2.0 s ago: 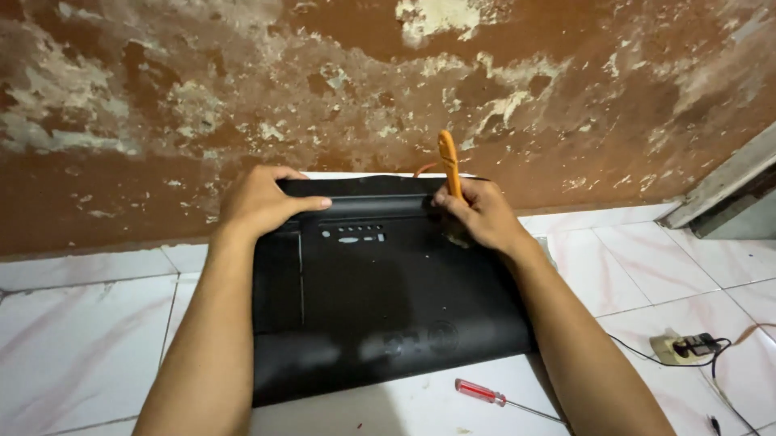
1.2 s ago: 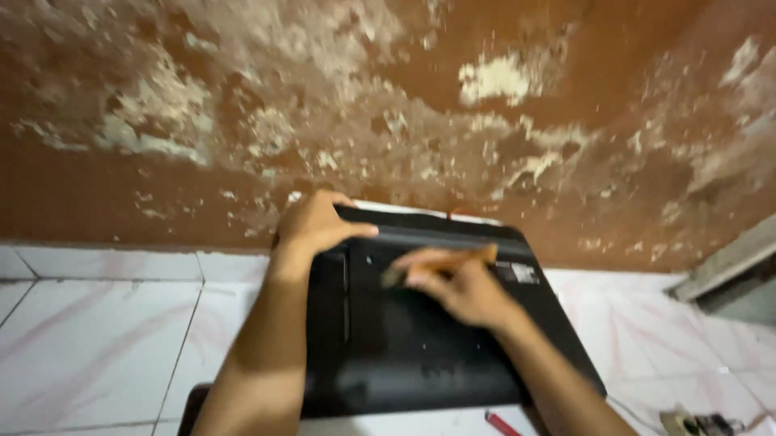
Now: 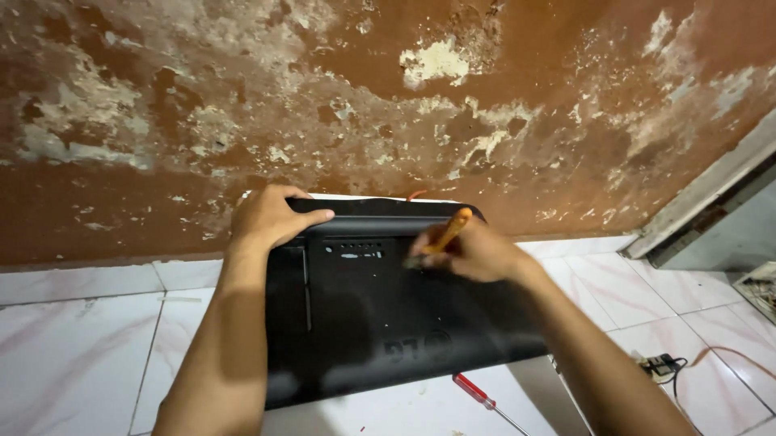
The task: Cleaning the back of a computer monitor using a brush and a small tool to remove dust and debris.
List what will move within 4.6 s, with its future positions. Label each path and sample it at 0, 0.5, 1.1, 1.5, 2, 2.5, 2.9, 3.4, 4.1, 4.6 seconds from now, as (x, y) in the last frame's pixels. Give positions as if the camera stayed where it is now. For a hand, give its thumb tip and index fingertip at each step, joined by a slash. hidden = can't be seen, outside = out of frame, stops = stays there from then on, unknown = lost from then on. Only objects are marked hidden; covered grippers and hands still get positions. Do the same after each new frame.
orange-handled paintbrush: (441, 240) (352, 220) (500, 219) (496, 214) (508, 226) (557, 339) (379, 391) (473, 411) (566, 383) (381, 431)
black LG monitor back cover: (376, 299) (384, 298) (386, 297) (384, 299) (386, 302) (384, 297) (387, 295) (383, 301) (390, 303) (393, 299)
right hand: (428, 265)/(421, 249) (344, 234)/(337, 217) (485, 240)/(472, 231) (477, 215)/(487, 223) (492, 229)/(499, 229) (546, 336)/(534, 317) (371, 373)/(353, 352) (451, 392)/(439, 361) (544, 379)/(532, 342) (354, 420)/(347, 398)

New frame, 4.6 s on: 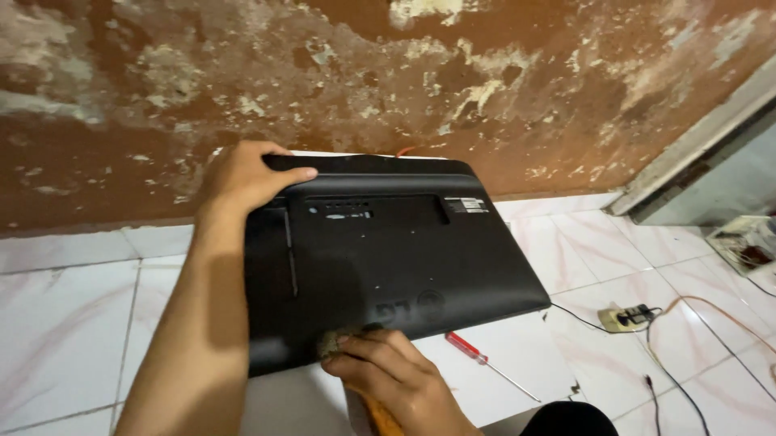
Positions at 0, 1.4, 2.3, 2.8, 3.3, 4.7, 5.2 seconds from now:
orange-handled paintbrush: (366, 395) (545, 334) (571, 236) (486, 145) (483, 149) (407, 185) (305, 181)
left hand: (311, 179)/(287, 161) (311, 180)/(286, 158) (320, 189)/(290, 161) (318, 182)/(294, 162) (312, 179)/(290, 159) (316, 171)/(302, 158) (286, 144)/(295, 159)
right hand: (338, 385)/(329, 363) (519, 327)/(508, 304) (539, 244)/(541, 233) (465, 154)/(470, 144) (469, 156)/(472, 152) (417, 208)/(426, 213) (303, 213)/(305, 212)

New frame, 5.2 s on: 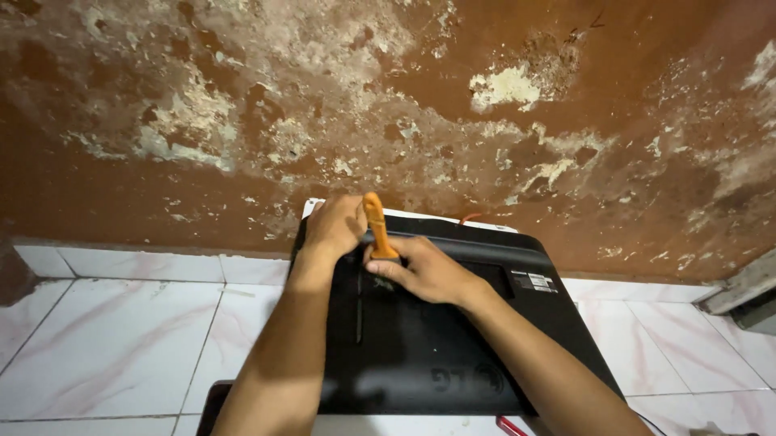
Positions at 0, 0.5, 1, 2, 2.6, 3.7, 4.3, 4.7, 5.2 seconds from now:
orange-handled paintbrush: (380, 240) (387, 232) (406, 209) (394, 240) (412, 225) (429, 232) (425, 245) (421, 250) (430, 239)
right hand: (374, 268)/(375, 267) (372, 258)/(373, 258) (385, 233)/(383, 226) (379, 269)/(378, 256) (387, 250)/(386, 237) (400, 246)/(397, 229) (400, 244)/(394, 236) (390, 251)/(387, 240) (404, 242)/(398, 229)

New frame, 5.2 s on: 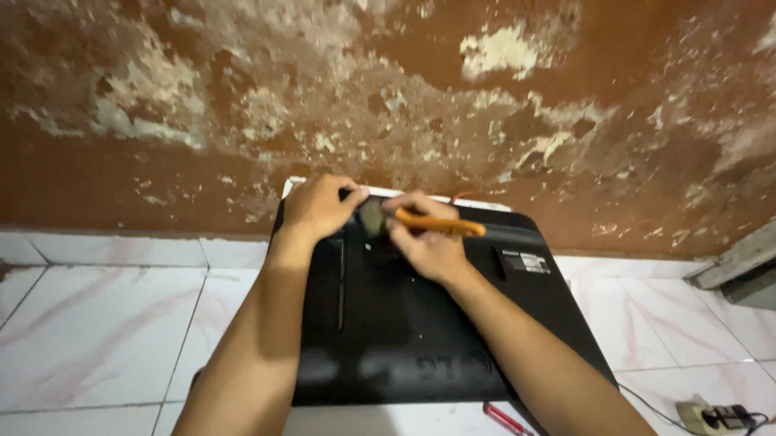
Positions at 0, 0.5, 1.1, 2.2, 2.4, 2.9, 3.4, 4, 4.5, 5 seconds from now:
orange-handled paintbrush: (420, 222) (414, 227) (406, 238) (441, 244) (507, 245) (495, 216) (470, 230) (476, 214) (473, 230) (470, 233)
left hand: (358, 194)/(356, 198) (358, 199)/(357, 201) (357, 198)/(355, 202) (376, 220)/(358, 201) stops
right hand: (392, 225)/(385, 211) (390, 231)/(379, 216) (379, 247)/(374, 240) (435, 250)/(428, 242) (512, 270)/(510, 251) (497, 243)/(510, 246) (474, 266)/(470, 263) (484, 253)/(503, 249) (483, 266)/(495, 264) (454, 257)/(446, 253)

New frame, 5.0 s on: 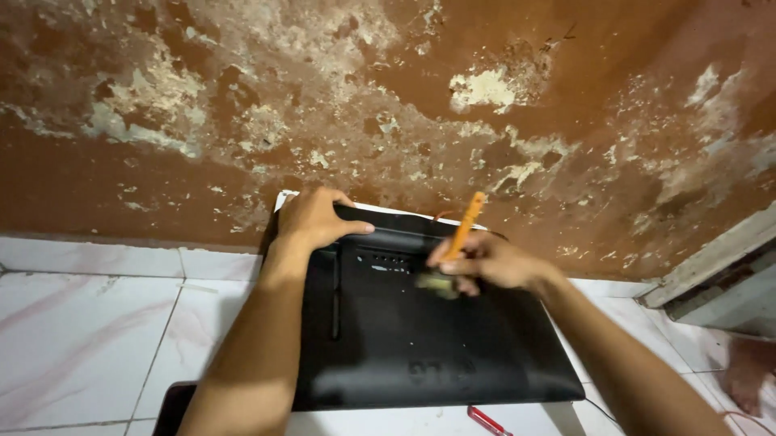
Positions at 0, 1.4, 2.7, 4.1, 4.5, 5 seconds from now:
orange-handled paintbrush: (456, 246) (477, 239) (497, 242) (432, 180) (457, 196) (451, 211)
left hand: (365, 232)/(350, 214) (363, 235)/(349, 213) (360, 233)/(347, 213) (362, 232)/(353, 208) (363, 231)/(365, 209) (376, 233)/(369, 210)
right hand: (441, 267)/(433, 264) (476, 261)/(480, 255) (485, 261)/(494, 260) (414, 195)/(447, 141) (451, 211)/(459, 215) (442, 220)/(449, 224)

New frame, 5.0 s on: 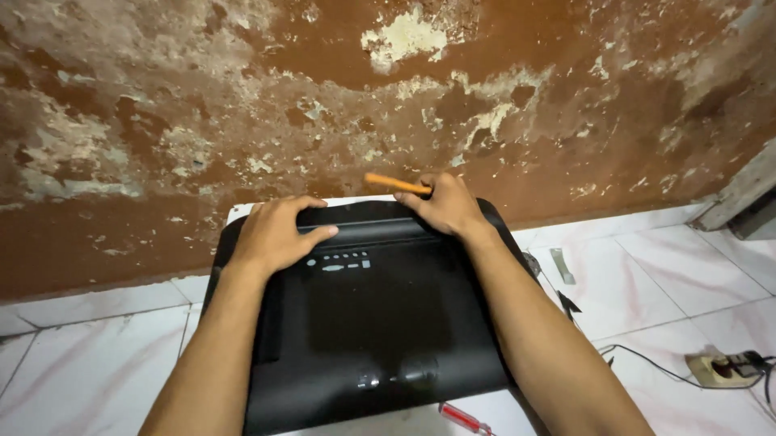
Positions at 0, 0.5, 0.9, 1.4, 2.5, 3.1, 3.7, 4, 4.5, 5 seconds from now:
orange-handled paintbrush: (412, 188) (398, 205) (400, 212) (406, 183) (373, 195) (346, 213) (500, 159) (486, 203) (506, 216) (509, 200)
left hand: (329, 233)/(321, 209) (337, 230)/(318, 217) (339, 236)/(319, 221) (331, 235)/(318, 216) (308, 201)/(313, 218) (320, 222)/(314, 214) (344, 236)/(315, 217) stops
right hand: (402, 201)/(415, 202) (388, 243)/(407, 211) (390, 240)/(410, 212) (387, 194)/(404, 209) (376, 230)/(392, 227) (348, 229)/(349, 223) (485, 175)/(490, 174) (453, 217)/(449, 208) (500, 225)/(498, 209) (494, 203)/(500, 205)

